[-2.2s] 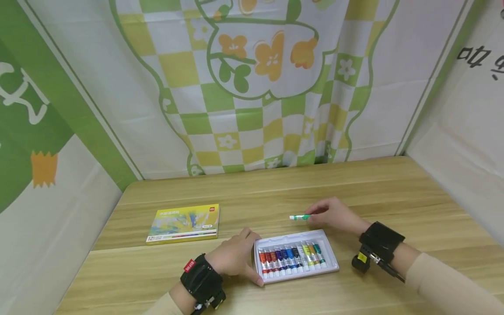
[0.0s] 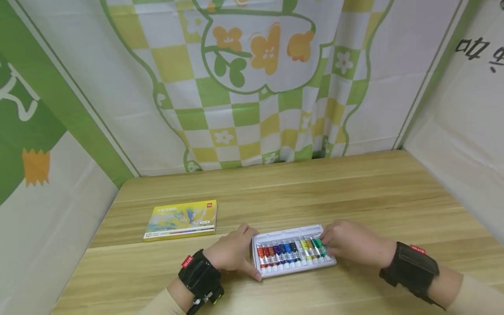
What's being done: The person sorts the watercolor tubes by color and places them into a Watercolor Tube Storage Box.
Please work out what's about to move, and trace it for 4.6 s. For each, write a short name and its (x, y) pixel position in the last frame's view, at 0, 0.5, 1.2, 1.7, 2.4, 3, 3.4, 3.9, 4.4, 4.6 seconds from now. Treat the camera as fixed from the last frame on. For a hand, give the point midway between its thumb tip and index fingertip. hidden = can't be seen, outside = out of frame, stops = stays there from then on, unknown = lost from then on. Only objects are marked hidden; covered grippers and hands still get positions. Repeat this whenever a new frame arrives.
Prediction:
green watercolor tube: (322, 249) (323, 250) (323, 250) hidden hidden (324, 250) (324, 250) (322, 251) (317, 263) (312, 267)
left hand: (255, 253) (255, 253) (254, 254) (254, 253) (254, 252) (254, 251) (254, 252) (251, 243) (252, 226) (251, 218)
right hand: (315, 248) (314, 250) (314, 250) (298, 249) (303, 242) (311, 241) (308, 235) (300, 228) (303, 235) (299, 232)

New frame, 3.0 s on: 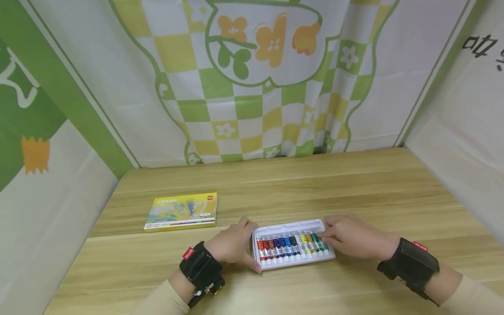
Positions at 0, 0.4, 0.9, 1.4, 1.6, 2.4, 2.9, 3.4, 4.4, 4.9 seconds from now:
green watercolor tube: (324, 245) (323, 245) (322, 246) (317, 258) (311, 262) (302, 271) (307, 268) (304, 269) (308, 272) (317, 285)
white tray of watercolor tubes: (293, 245) (293, 245) (292, 242) (293, 240) (294, 238) (296, 241) (301, 240) (301, 239) (301, 243) (304, 254)
yellow watercolor box sleeve: (182, 212) (182, 212) (182, 212) (182, 212) (182, 212) (182, 212) (182, 212) (182, 212) (195, 210) (233, 204)
left hand: (254, 245) (255, 246) (251, 237) (253, 220) (252, 212) (267, 225) (273, 226) (263, 219) (201, 211) (233, 204)
right hand: (311, 236) (308, 230) (300, 223) (303, 230) (300, 227) (303, 238) (306, 234) (306, 233) (306, 236) (313, 246)

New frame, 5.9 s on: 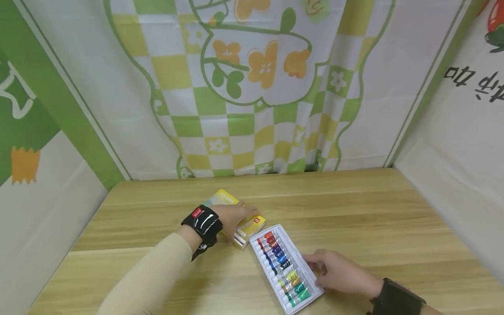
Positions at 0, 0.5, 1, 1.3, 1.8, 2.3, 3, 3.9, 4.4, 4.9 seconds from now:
right hand: (301, 268) (297, 265) (295, 266) (296, 266) (296, 265) (295, 264) (296, 264) (289, 260) (285, 265) (285, 265)

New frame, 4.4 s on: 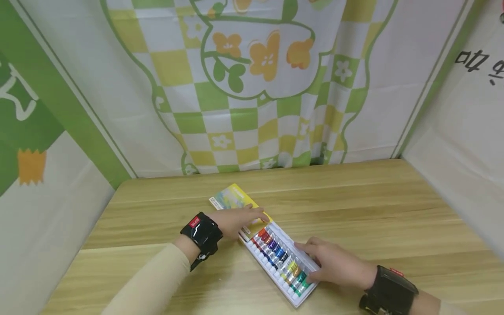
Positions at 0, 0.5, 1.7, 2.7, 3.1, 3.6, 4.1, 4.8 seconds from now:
right hand: (291, 260) (292, 260) (291, 260) (290, 259) (267, 234) (263, 234) (263, 234) (266, 232)

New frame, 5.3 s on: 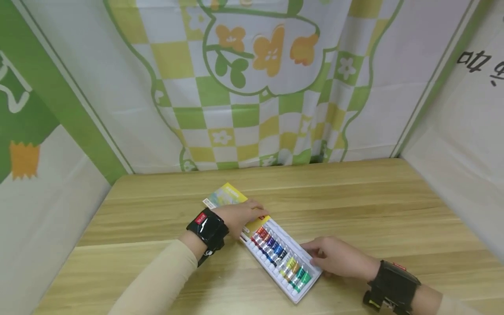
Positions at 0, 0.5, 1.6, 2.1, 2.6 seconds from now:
green watercolor tube: (304, 281) (299, 275) (293, 262) (286, 255) (279, 248)
white tray of watercolor tubes: (281, 256) (277, 252) (271, 241) (265, 236) (259, 231)
right hand: (296, 253) (292, 247) (295, 245) (288, 238) (281, 231)

